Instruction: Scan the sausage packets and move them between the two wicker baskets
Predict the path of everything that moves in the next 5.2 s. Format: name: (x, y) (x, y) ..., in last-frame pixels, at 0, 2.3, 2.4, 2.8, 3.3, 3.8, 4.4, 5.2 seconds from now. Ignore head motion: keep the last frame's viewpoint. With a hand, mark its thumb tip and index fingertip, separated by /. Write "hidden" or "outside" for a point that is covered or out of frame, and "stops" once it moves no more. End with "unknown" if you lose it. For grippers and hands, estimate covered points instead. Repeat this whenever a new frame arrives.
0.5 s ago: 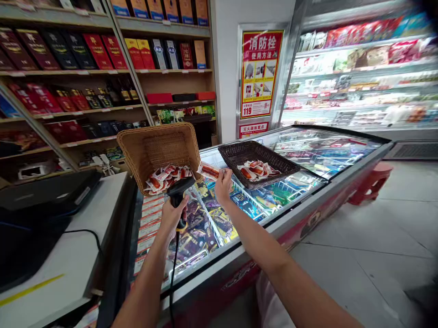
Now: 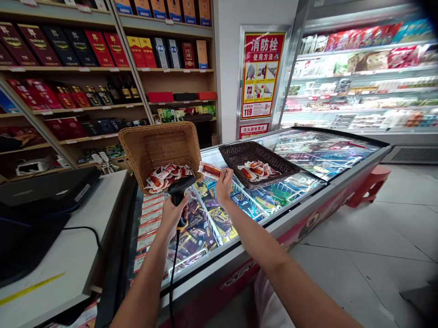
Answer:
black handheld barcode scanner: (179, 191) hidden (141, 192) (171, 189) (178, 190) (180, 190) (180, 191) (148, 189)
red-and-white sausage packet: hidden (187, 179) (193, 177) (210, 173) (208, 174) (207, 175) (208, 174) (248, 153)
right hand: (223, 169)/(222, 172) (192, 179)/(191, 179) (199, 176)/(198, 178) (217, 171)/(215, 174) (216, 172)/(214, 174) (215, 172)/(213, 174) (216, 171)/(214, 173) (254, 152)/(252, 153)

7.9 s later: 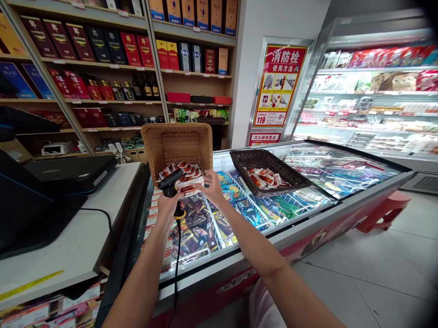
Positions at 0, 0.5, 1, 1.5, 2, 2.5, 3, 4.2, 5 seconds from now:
black handheld barcode scanner: hidden (169, 181) (176, 183) (188, 185) (190, 185) (187, 185) hidden (166, 181) (190, 186)
red-and-white sausage packet: (194, 183) (193, 187) (206, 174) (210, 172) (210, 171) (213, 169) hidden hidden hidden
red-and-white sausage packet: hidden hidden hidden (161, 200) (161, 200) (161, 200) (161, 200) (216, 177) (217, 173)
right hand: (194, 184)/(200, 179) (195, 183)/(198, 183) (206, 176)/(208, 173) (210, 174)/(211, 171) (210, 174)/(212, 171) (215, 171)/(217, 168) (248, 166)/(250, 162) (216, 179)/(219, 177) (217, 176)/(219, 175)

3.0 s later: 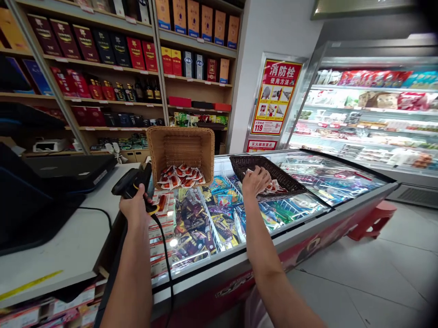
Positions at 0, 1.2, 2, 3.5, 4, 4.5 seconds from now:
black handheld barcode scanner: hidden (170, 183) (192, 189) (128, 189) (135, 187) (161, 183)
red-and-white sausage packet: (162, 203) (219, 180) (220, 176) hidden hidden hidden
red-and-white sausage packet: hidden hidden hidden hidden (176, 181) (214, 182)
right hand: (248, 171)/(250, 168) (218, 182)/(220, 181) (219, 180)/(220, 179) (208, 172)/(209, 179) (176, 185)/(177, 181) (217, 184)/(219, 181)

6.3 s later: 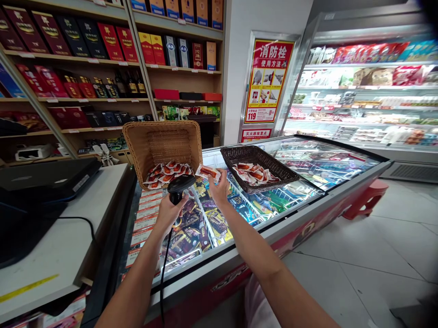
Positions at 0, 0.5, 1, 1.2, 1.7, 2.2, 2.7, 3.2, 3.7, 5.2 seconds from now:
black handheld barcode scanner: hidden (178, 187) (129, 189) (104, 199) (119, 197) (140, 192) (161, 188) (171, 188) (175, 188) (165, 186)
red-and-white sausage packet: (208, 172) (208, 172) (239, 164) hidden hidden hidden hidden hidden hidden hidden
red-and-white sausage packet: hidden hidden hidden hidden hidden (169, 171) (197, 181) (205, 173) (204, 173) (229, 163)
right hand: (210, 175)/(215, 172) (210, 175)/(215, 171) (241, 165)/(242, 163) (227, 165)/(228, 160) (162, 171)/(168, 168) (169, 172)/(168, 170) (200, 182)/(202, 175) (208, 177)/(210, 175) (208, 177)/(210, 175) (231, 166)/(231, 164)

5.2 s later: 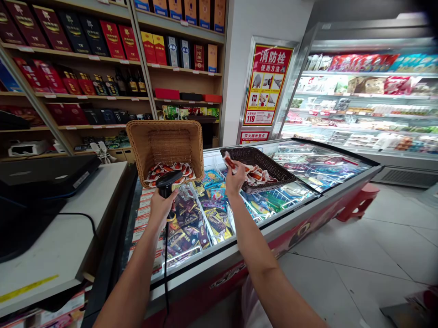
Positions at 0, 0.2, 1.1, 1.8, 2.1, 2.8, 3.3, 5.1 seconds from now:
black handheld barcode scanner: (168, 184) (144, 184) (139, 189) (153, 184) (163, 185) (166, 185) (175, 186) (176, 185)
red-and-white sausage packet: (230, 163) (256, 160) hidden hidden hidden hidden hidden hidden
red-and-white sausage packet: hidden hidden hidden (198, 179) (204, 180) (203, 177) (208, 174) (220, 166)
left hand: (180, 189)/(169, 192) (160, 184)/(149, 189) (153, 187)/(146, 194) (168, 186)/(160, 191) (178, 188)/(167, 192) (181, 187)/(170, 192) (188, 191)/(177, 195) (189, 191)/(178, 194)
right hand: (231, 166)/(232, 164) (255, 161)/(258, 160) (168, 178)/(166, 174) (198, 179)/(202, 179) (206, 183)/(203, 178) (208, 175)/(208, 173) (211, 174)/(215, 175) (219, 170)/(224, 176)

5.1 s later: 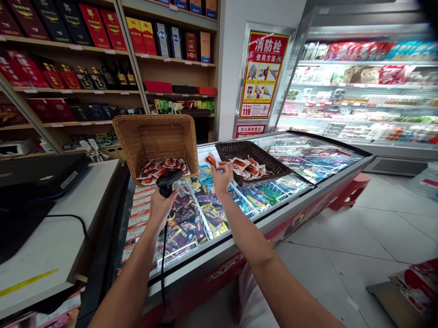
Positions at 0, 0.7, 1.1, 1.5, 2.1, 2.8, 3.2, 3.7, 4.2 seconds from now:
black handheld barcode scanner: (168, 183) (135, 183) (133, 186) (137, 187) (156, 184) (168, 184) (173, 185) stops
red-and-white sausage packet: hidden hidden hidden (161, 163) (200, 171) stops
left hand: (182, 188)/(170, 192) (152, 183)/(143, 190) (149, 186)/(142, 193) (152, 188)/(145, 194) (169, 187)/(160, 191) (178, 193)/(169, 193) (182, 196)/(174, 195) stops
right hand: (213, 166)/(217, 172) (254, 158)/(253, 157) (172, 167)/(175, 169) (166, 167)/(166, 164) (201, 174)/(202, 169) stops

